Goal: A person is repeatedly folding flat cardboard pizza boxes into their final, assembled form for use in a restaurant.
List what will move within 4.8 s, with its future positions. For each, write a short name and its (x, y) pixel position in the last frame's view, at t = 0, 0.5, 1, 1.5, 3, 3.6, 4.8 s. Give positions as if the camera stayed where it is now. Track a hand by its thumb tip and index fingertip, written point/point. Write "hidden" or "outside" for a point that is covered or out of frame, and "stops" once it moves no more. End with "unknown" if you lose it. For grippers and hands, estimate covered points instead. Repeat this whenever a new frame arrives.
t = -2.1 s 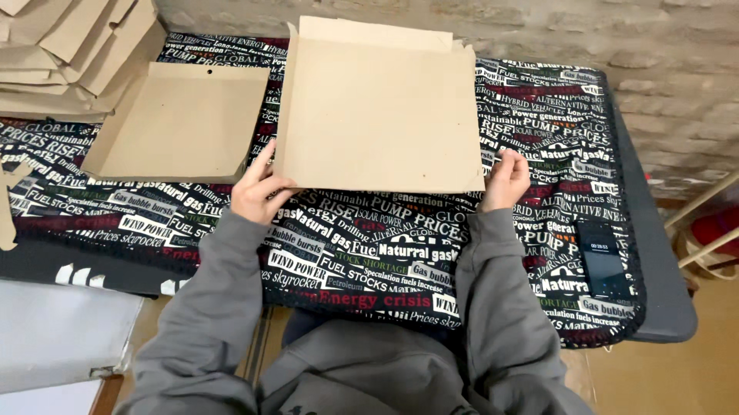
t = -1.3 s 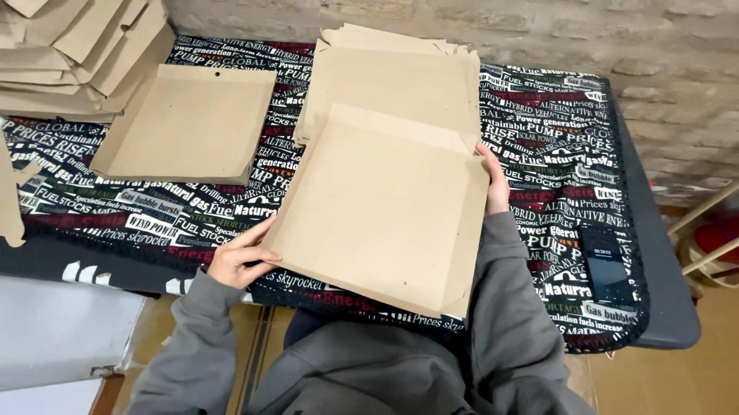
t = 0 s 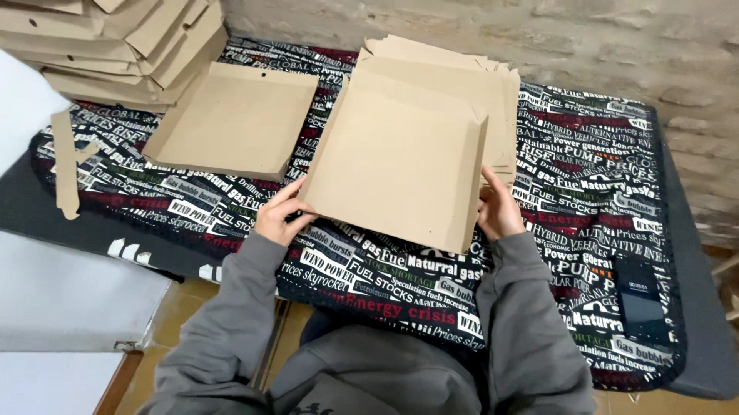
cardboard pizza box half: (397, 159) (410, 157) (403, 164) (414, 165) (418, 185) hidden hidden
cardboard pizza box half with finger hole: (234, 121) (234, 121) (230, 119) (269, 73) (428, 173) (416, 169) (418, 150)
left hand: (319, 211)/(315, 209) (330, 187)/(324, 162) (282, 162)/(273, 163) (222, 188)/(222, 165) (327, 192)/(330, 203) (330, 202)/(317, 201) (323, 224)/(318, 206)
right hand: (494, 175)/(483, 165) (474, 186)/(484, 171) (470, 200)/(473, 180) (496, 178)/(500, 173) (491, 190)/(490, 196) (467, 186)/(478, 190) (489, 182)/(503, 163)

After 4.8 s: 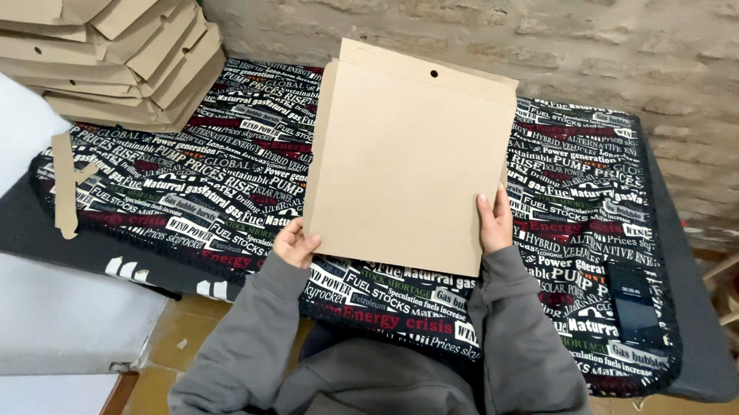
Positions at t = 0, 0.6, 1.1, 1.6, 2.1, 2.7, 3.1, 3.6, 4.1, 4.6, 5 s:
cardboard pizza box half with finger hole: (412, 165) (409, 171) (409, 172) (383, 213) (382, 218) (383, 225) (383, 217) (382, 216) (377, 225) (390, 253) (389, 258)
left hand: (321, 239)/(316, 221) (315, 271)/(318, 242) (309, 260)/(308, 236) (283, 142)/(283, 116) (273, 138)/(309, 138) (287, 137)/(292, 156) (290, 143)/(293, 155) (298, 153)/(295, 169) (300, 148)/(300, 147) (315, 158)/(324, 147) (319, 161)/(323, 143)
right hand: (482, 194)/(495, 175) (483, 198)/(488, 183) (484, 194)/(487, 184) (457, 201)/(453, 192) (456, 202)/(454, 193) (457, 203)/(453, 201) (466, 201)/(461, 194) (465, 202)/(462, 192) (456, 214)/(456, 188) (476, 199)/(477, 181) (476, 197)/(473, 181)

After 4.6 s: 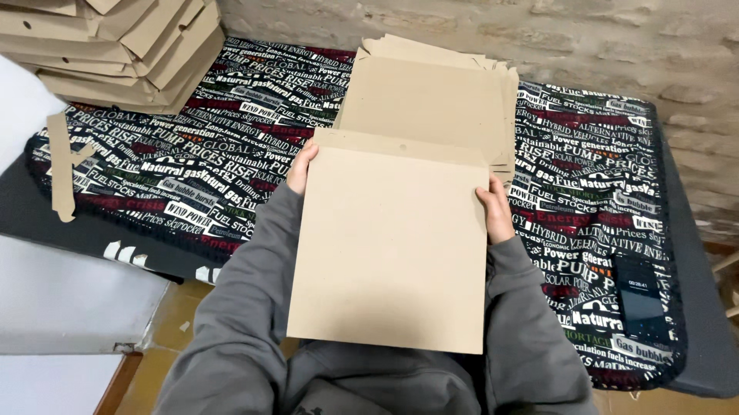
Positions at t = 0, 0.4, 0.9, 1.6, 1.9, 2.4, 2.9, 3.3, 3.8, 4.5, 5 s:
cardboard pizza box half with finger hole: (391, 242) (390, 247) (396, 252) (419, 229) (408, 223) (356, 150) outside outside hidden hidden hidden
left hand: (316, 143)/(325, 131) (320, 145)/(325, 127) (332, 150)/(336, 158) (329, 232)/(330, 194) (307, 222)/(313, 188) (242, 189)/(241, 155) outside outside outside (332, 131)/(334, 136) (363, 146)/(360, 143)
right hand: (482, 188)/(483, 169) (482, 185)/(480, 169) (485, 188)/(494, 161) (524, 180)/(519, 175) (515, 174)/(507, 174) (521, 183)/(511, 177) (489, 185)/(482, 184) (482, 194)/(474, 188) (475, 205)/(468, 200) (467, 203)/(462, 196) (451, 203)/(461, 177)

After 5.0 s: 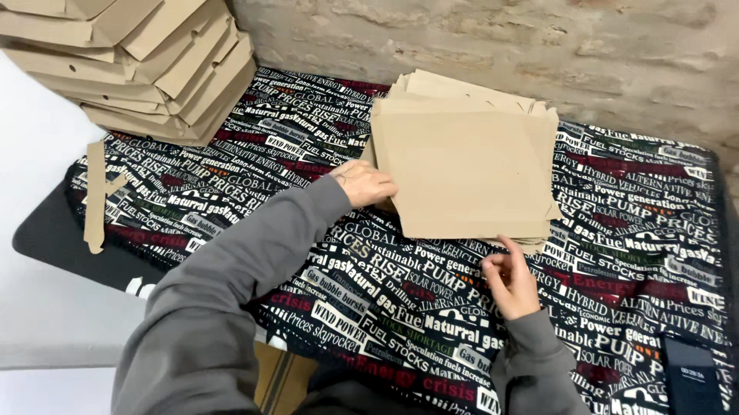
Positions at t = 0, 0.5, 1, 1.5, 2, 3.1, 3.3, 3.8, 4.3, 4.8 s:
cardboard pizza box half: (466, 169) (433, 190) (456, 174) (452, 179) (452, 182) (456, 185) (454, 184) (454, 184) (423, 146) (230, 195)
left hand: (393, 199)/(390, 194) (454, 271)/(449, 257) (357, 210)/(359, 192) (369, 224)/(365, 215) (363, 224)/(365, 220) (391, 238)/(393, 217) (383, 232)/(377, 216) (379, 226)/(371, 221) (351, 211)/(342, 209) (288, 240)/(274, 248)
right hand: (485, 267)/(497, 238) (461, 283)/(475, 248) (512, 247)/(518, 250) (521, 248)/(521, 247) (530, 246)/(527, 251) (531, 247)/(527, 249) (537, 247)/(535, 245) (546, 245)/(554, 235) (548, 247)/(543, 231) (510, 249)/(511, 241)

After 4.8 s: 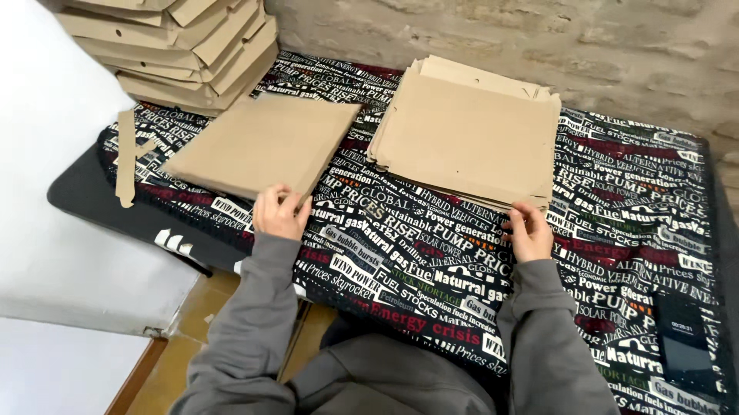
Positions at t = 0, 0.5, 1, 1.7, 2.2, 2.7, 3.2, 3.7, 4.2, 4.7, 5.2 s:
cardboard pizza box half with finger hole: (468, 134) (468, 134) (468, 148) (468, 160) (467, 158) (461, 157) (460, 155) (451, 230) (433, 247) stops
left hand: (311, 195)/(299, 201) (367, 169)/(370, 157) (387, 166)/(393, 166) (398, 210)/(397, 209) (403, 214)/(402, 207) (388, 206)/(385, 202) (381, 202)/(375, 201) (345, 260)/(342, 256) (333, 279)/(331, 273) stops
right hand: (514, 211)/(515, 205) (505, 215)/(506, 207) (506, 213)/(514, 200) (496, 216)/(506, 217) (489, 220)/(499, 220) (491, 217)/(500, 205) (584, 216)/(577, 211) (591, 210)/(570, 201) (552, 214)/(558, 209) (556, 211)/(555, 208) (555, 211)/(544, 199)

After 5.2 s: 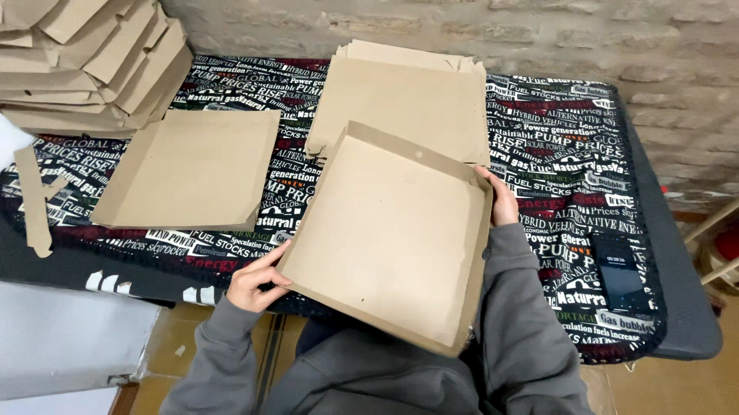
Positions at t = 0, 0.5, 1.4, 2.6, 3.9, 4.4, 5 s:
cardboard pizza box half: (192, 169) (192, 169) (192, 162) (400, 166) (383, 162) (358, 195) (356, 204)
cardboard pizza box half with finger hole: (388, 234) (394, 187) (385, 167) hidden hidden hidden hidden
left hand: (294, 284)/(291, 282) (310, 247)/(306, 243) (256, 202)/(246, 204) (332, 219)/(307, 215) (308, 215)/(283, 181) (247, 131)/(252, 110) (247, 130)/(269, 147)
right hand: (493, 175)/(482, 165) (508, 172)/(493, 165) (479, 177)/(478, 173) (466, 210)/(475, 209) (473, 218)/(468, 200) (459, 228)/(451, 212) (452, 233)/(446, 217)

